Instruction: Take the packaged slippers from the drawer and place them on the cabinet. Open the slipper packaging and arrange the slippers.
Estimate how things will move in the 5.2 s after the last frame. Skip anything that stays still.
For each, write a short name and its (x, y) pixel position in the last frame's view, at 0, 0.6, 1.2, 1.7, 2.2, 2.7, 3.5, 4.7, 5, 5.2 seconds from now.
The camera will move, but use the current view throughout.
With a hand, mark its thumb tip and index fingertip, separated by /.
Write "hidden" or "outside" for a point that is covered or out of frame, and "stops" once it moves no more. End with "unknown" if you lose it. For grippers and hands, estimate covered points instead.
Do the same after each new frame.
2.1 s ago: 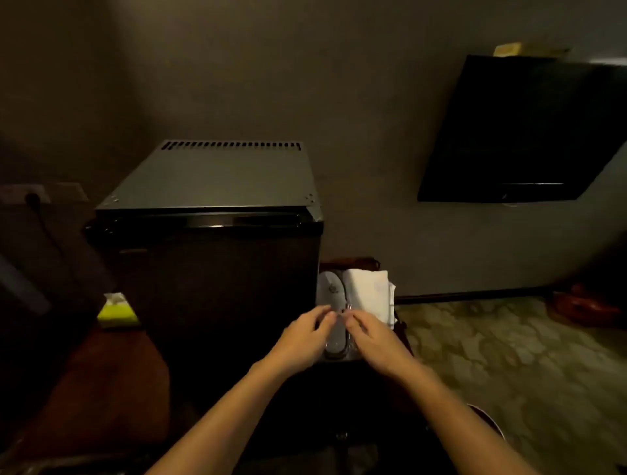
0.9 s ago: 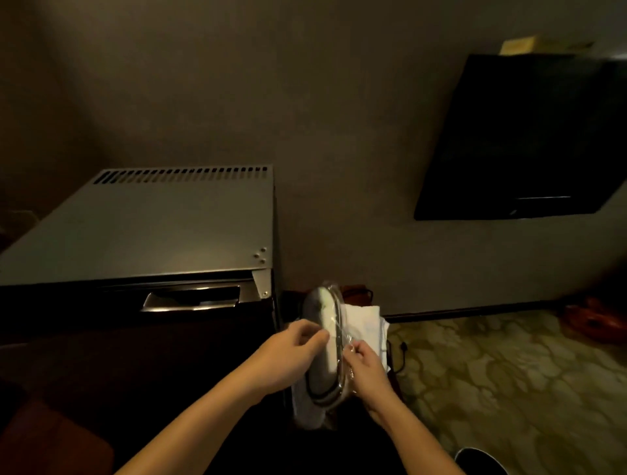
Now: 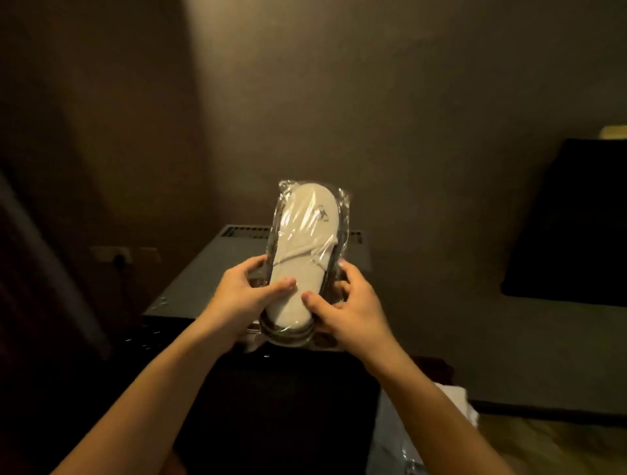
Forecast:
white slippers with dark trim: (302, 261) (201, 273) (214, 272) stops
all-white slippers: (394, 439) (394, 439) (394, 439) (394, 439) (394, 439) (396, 435) (481, 339) (289, 278) (286, 274) (286, 274)
clear plastic slipper bag: (303, 262) (202, 276) (209, 278) stops
clear plastic slipper bag: (397, 442) (397, 442) (397, 442) (397, 442) (397, 442) (401, 436) (497, 346) (276, 282) (265, 277) (265, 277)
left hand: (297, 286)/(288, 262) (197, 284)/(186, 288) (253, 256)/(249, 242) (455, 404)/(449, 382) (427, 470)/(409, 453) (407, 470)/(391, 443) (465, 391)/(454, 356) (269, 301)/(268, 286) (283, 305)/(280, 287) (297, 302)/(306, 294)
right hand: (301, 296)/(323, 258) (194, 288)/(206, 289) (243, 275)/(266, 263) (455, 403)/(459, 387) outside outside (489, 411)/(484, 397) (335, 308)/(339, 300) (335, 315)/(334, 315) (330, 315)/(330, 314)

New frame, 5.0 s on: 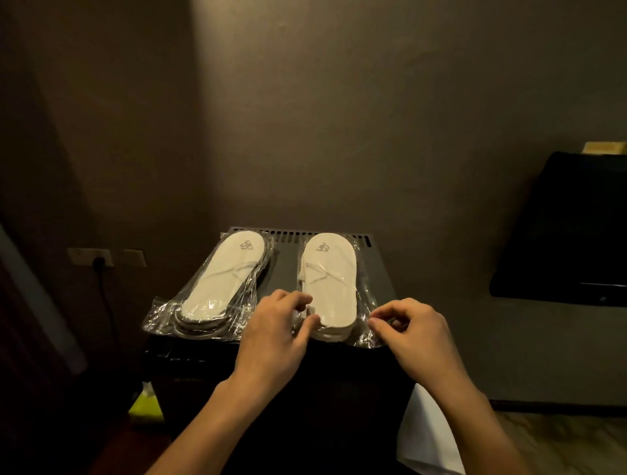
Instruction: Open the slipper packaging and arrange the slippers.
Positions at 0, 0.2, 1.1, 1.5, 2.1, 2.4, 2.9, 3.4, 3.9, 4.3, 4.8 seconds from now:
all-white slippers: (329, 283) (329, 283) (329, 283) (329, 283) (329, 283) (329, 283) (329, 283) (326, 279) (325, 278) (323, 279) (340, 266)
clear plastic slipper bag: (335, 289) (335, 289) (335, 289) (335, 289) (335, 289) (335, 289) (335, 289) (333, 293) (329, 288) (326, 285) (343, 276)
left hand: (319, 311)/(313, 292) (335, 308)/(341, 299) (265, 295)/(263, 273) (283, 289)/(282, 262) (326, 311)/(322, 277) (338, 326)/(329, 281) (314, 309)/(334, 306) (322, 302)/(335, 306) (311, 355)/(333, 305) (309, 310)/(333, 293) (306, 259)/(316, 245)
right hand: (370, 320)/(371, 320) (366, 320)/(366, 319) (302, 327)/(306, 291) (307, 318)/(312, 281) (329, 308)/(333, 279) (333, 315)/(336, 285) (354, 317)/(347, 305) (353, 370)/(352, 369) (333, 354)/(328, 341) (339, 340)/(339, 314) (363, 297)/(363, 276)

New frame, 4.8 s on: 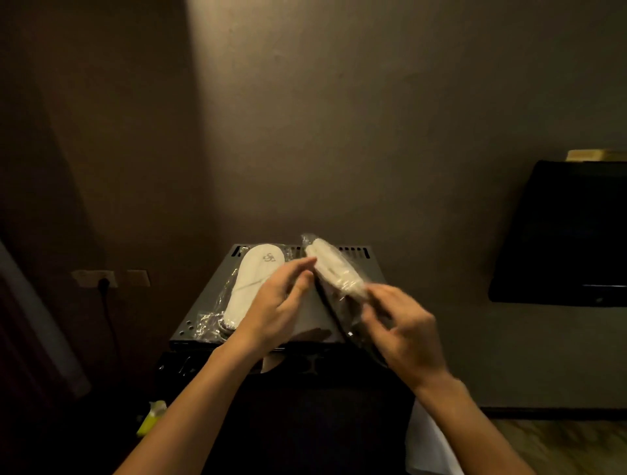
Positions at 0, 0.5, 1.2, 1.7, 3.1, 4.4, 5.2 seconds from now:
all-white slippers: (341, 279) (364, 264) (345, 267) (367, 278) (318, 276) (309, 263) (343, 266)
clear plastic slipper bag: (344, 288) (388, 267) (362, 269) (381, 278) (334, 271) (311, 261) (281, 242)
left hand: (309, 274)/(318, 260) (296, 258)/(270, 257) (284, 291)/(278, 257) (252, 256)/(249, 242) (240, 295)/(242, 272) (328, 275)/(332, 272) (352, 270)/(352, 271)
right hand: (364, 307)/(363, 287) (457, 274)/(439, 272) (440, 304)/(408, 295) (409, 289)/(407, 277) (375, 283)/(373, 278) (404, 271)/(395, 263) (420, 286)/(413, 276)

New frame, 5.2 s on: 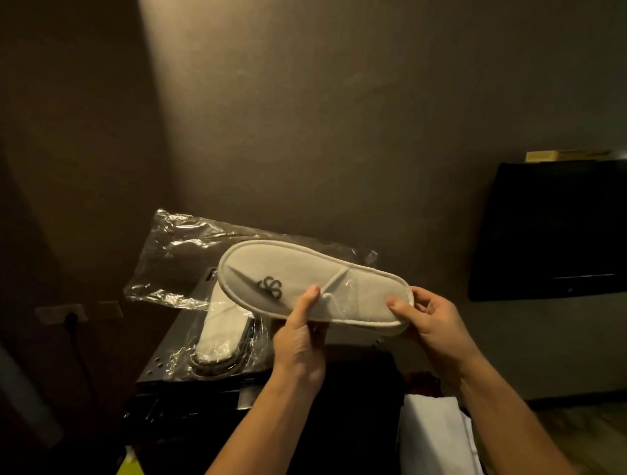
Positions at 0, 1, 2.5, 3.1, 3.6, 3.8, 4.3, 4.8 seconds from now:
white slippers with dark trim: (224, 325) (224, 325) (224, 325) (224, 325) (224, 325) (197, 328) (175, 305) (206, 277)
all-white slippers: (315, 287) (364, 293) (328, 299) (328, 313) (309, 323) stops
clear plastic slipper bag: (221, 331) (221, 331) (221, 331) (221, 331) (221, 331) (217, 324) (215, 295) (242, 270)
clear plastic slipper bag: (250, 267) (209, 252) (339, 371) (338, 332) (303, 334) stops
left hand: (324, 291)/(325, 291) (287, 277)/(278, 270) (332, 316)/(328, 313) (331, 325)/(302, 317) (204, 323)/(190, 321) (204, 333)/(186, 340) (213, 324)/(213, 313) (244, 276)/(240, 260)
right hand: (393, 302)/(387, 291) (432, 310)/(430, 297) (345, 316)/(359, 313) (345, 330)/(357, 335) (256, 315)/(260, 315) (226, 346)/(250, 343) (218, 331)/(248, 310) (278, 322)/(308, 277)

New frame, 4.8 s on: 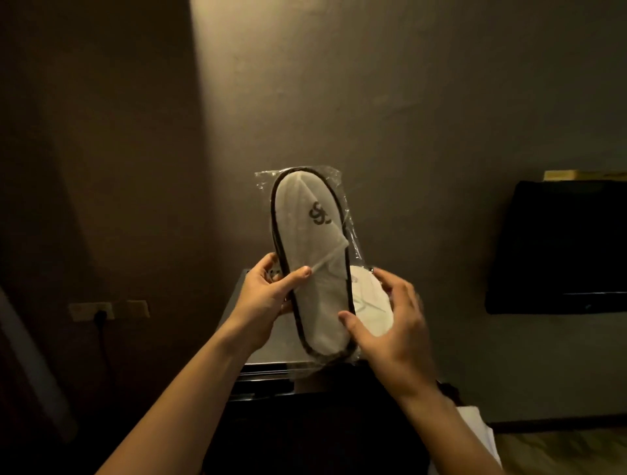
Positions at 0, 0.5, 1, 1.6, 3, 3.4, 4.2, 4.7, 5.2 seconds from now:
white slippers with dark trim: (313, 262) (360, 250) (371, 283) (387, 236) (312, 268) (287, 261) (272, 282) (286, 279) (290, 283)
clear plastic slipper bag: (313, 264) (364, 247) (376, 283) (389, 245) (327, 286) (303, 263) (286, 279) (283, 277) (258, 276)
left hand: (311, 271)/(301, 258) (329, 254)/(309, 228) (363, 292)/(353, 258) (372, 292)/(363, 266) (305, 268)/(303, 273) (304, 277)/(302, 281) (298, 300)/(299, 290) (296, 290)/(300, 287) (320, 292)/(328, 291)
right hand: (343, 312)/(368, 273) (361, 301)/(368, 271) (371, 299)/(378, 273) (358, 303)/(358, 269) (416, 340)/(415, 326) (420, 293)/(410, 276) (352, 287)/(356, 278) (360, 284)/(362, 279) (363, 291)/(366, 288)

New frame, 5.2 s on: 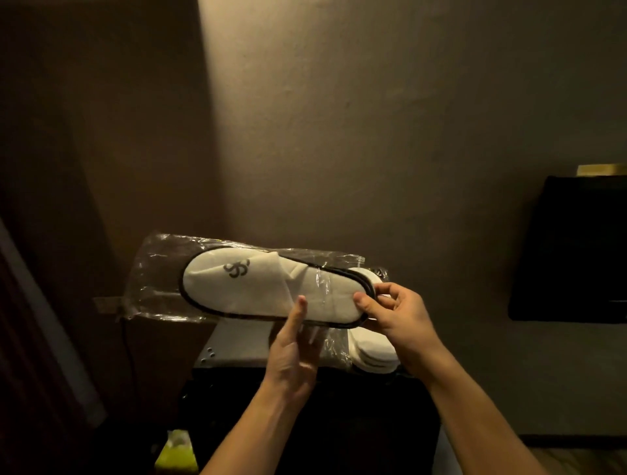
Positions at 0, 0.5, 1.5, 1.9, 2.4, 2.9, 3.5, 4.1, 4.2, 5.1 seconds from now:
white slippers with dark trim: (278, 287) (297, 276) (265, 273) (254, 273) (276, 306) (273, 310) stops
all-white slippers: (371, 341) (371, 341) (371, 341) (371, 341) (371, 341) (371, 341) (371, 341) (363, 312) (367, 309) (386, 274)
clear plastic slipper bag: (245, 280) (223, 253) (258, 295) (256, 281) (285, 318) (279, 316) (282, 311) stops
left hand: (308, 298)/(320, 296) (282, 268)/(287, 266) (258, 310)/(279, 297) (265, 291)/(266, 285) (276, 315)/(258, 308) (276, 317)/(259, 312) (283, 292)/(271, 271) (364, 334)/(356, 340) (364, 332)/(358, 334) (338, 306)/(345, 294)
right hand: (356, 297)/(361, 294) (375, 292)/(378, 288) (319, 320)/(315, 322) (311, 332)/(312, 333) (284, 317)/(304, 316) (282, 316)/(300, 324) (349, 286)/(359, 285) (374, 330)/(397, 343) (371, 329)/(388, 335) (373, 319)/(380, 311)

